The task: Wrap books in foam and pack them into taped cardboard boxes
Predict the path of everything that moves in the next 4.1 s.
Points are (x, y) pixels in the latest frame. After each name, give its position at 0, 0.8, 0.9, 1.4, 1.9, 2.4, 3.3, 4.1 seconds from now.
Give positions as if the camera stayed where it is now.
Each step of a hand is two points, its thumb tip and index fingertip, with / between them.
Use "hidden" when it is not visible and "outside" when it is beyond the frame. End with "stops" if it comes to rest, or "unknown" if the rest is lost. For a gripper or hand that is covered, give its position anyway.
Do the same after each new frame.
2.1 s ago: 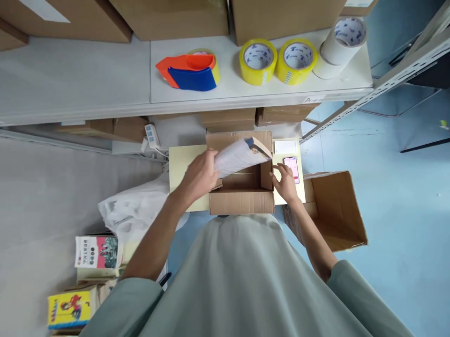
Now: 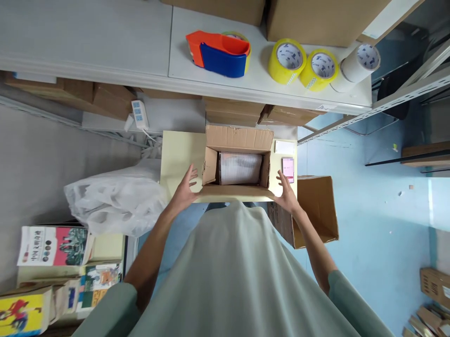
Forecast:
small cardboard box: (237, 165) (236, 168) (236, 168) (235, 171) stops
orange and blue tape dispenser: (220, 54) (220, 54) (220, 54) (220, 54) (220, 54) (224, 58) (206, 158) (219, 171)
left hand: (208, 189)/(193, 163) (209, 148)/(206, 141) (210, 156)/(207, 151) (207, 166)/(206, 164) (183, 116)/(187, 106) (141, 114)/(151, 112) (141, 166)/(152, 161) (181, 167)/(190, 172)
right hand: (268, 192)/(277, 169) (269, 157)/(268, 154) (267, 164)/(266, 162) (261, 170)/(263, 165) (234, 97)/(240, 77) (221, 72)/(232, 55) (208, 172)/(207, 161) (208, 174)/(233, 179)

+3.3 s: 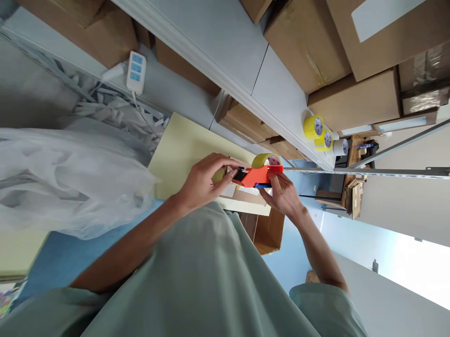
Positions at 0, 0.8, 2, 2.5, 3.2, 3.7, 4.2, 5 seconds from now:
small cardboard box: (243, 192) (243, 192) (243, 181) (244, 182) (239, 182) (238, 181) (239, 181) (243, 182)
orange and blue tape dispenser: (260, 174) (269, 188) (268, 187) (256, 184) (251, 185) (284, 195) (265, 191) (265, 182)
left hand: (236, 172)/(240, 169) (212, 168)/(209, 173) (229, 183)/(232, 169) (227, 181)/(227, 167) (221, 168)/(216, 167) (220, 167)/(217, 169) (221, 168)/(218, 167) (226, 170)/(221, 177)
right hand: (258, 186)/(258, 177) (263, 189)/(279, 197) (264, 185)/(279, 194) (258, 184)/(263, 184) (262, 187)/(261, 185) (289, 197)/(292, 199) (274, 193)/(274, 192) (276, 184)/(268, 190)

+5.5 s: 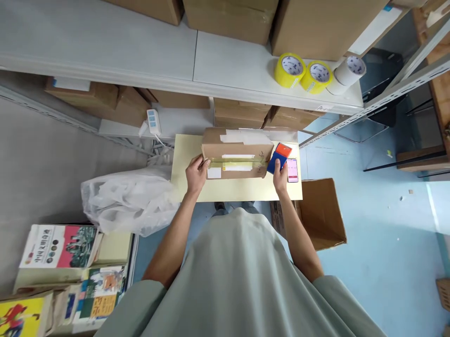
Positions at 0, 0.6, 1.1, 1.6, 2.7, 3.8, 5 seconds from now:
small cardboard box: (237, 154) (233, 168) stops
orange and blue tape dispenser: (279, 158) (277, 181) (258, 94) (232, 64) (243, 66) stops
white shipping label: (288, 148) (288, 148) hidden hidden (285, 147) (291, 142) (273, 144)
left hand: (208, 160)/(209, 159) (199, 187)/(202, 178) (193, 135)/(198, 119) (229, 126)/(240, 112) (273, 157)/(275, 154) (284, 143)/(281, 145) (265, 140)/(264, 144)
right hand: (281, 158)/(274, 163) (273, 184)/(275, 187) (255, 106)/(262, 95) (239, 70)/(240, 60) (294, 152)/(291, 153) (294, 143)/(289, 148) (277, 142)/(278, 148)

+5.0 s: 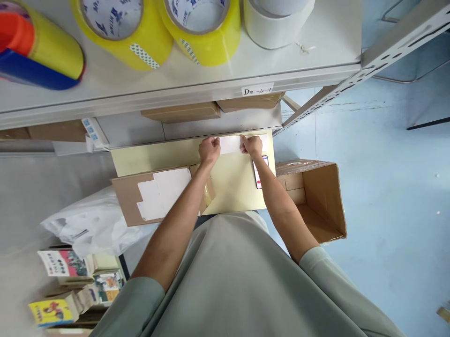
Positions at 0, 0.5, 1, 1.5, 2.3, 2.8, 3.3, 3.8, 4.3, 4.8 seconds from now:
white shipping label: (230, 144) (215, 155) (194, 201) (88, 250) outside outside (32, 289) (48, 275) (52, 272) (52, 269)
label backing paper: hidden hidden hidden hidden hidden hidden (31, 281) (53, 207) hidden hidden
left hand: (218, 139)/(220, 145) (198, 158)/(202, 158) (174, 216)/(176, 196) (72, 274)/(84, 271) outside/(9, 296) outside/(23, 297) (30, 291)/(43, 288) (26, 221)/(36, 215) (3, 195)/(14, 191) (16, 293)/(54, 265)
right hand: (242, 135)/(242, 146) (236, 134)/(237, 149) (186, 207)/(199, 203) (67, 263)/(114, 244) outside (1, 305)/outside (29, 297)/(31, 297) (31, 303)/(56, 294) (38, 296)/(64, 287) (71, 278)/(70, 278)

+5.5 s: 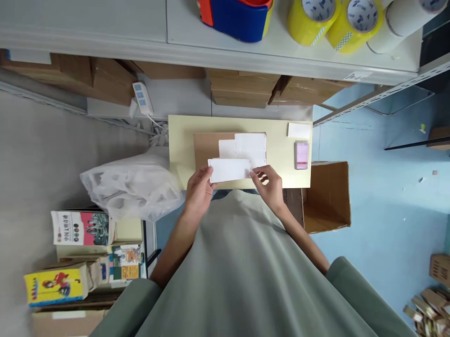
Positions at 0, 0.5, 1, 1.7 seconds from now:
white shipping label: (230, 169) (241, 169) (236, 161) (237, 160)
left hand: (212, 167)/(212, 170) (226, 168)/(222, 170) (222, 156)/(219, 158) (222, 155)/(218, 155)
right hand: (250, 172)/(249, 174) (260, 168)/(260, 174) (250, 157)/(253, 165) (250, 156)/(253, 161)

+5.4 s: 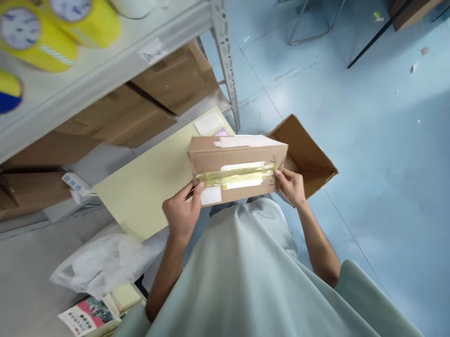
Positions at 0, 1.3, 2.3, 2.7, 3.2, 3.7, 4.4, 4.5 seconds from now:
small cardboard box: (238, 169) (264, 135) (257, 125) (252, 126) hidden hidden hidden hidden
left hand: (199, 183)/(198, 182) (254, 125)/(252, 126) (250, 119)/(248, 111) (223, 164)/(221, 158) (172, 248)/(172, 240) outside outside outside

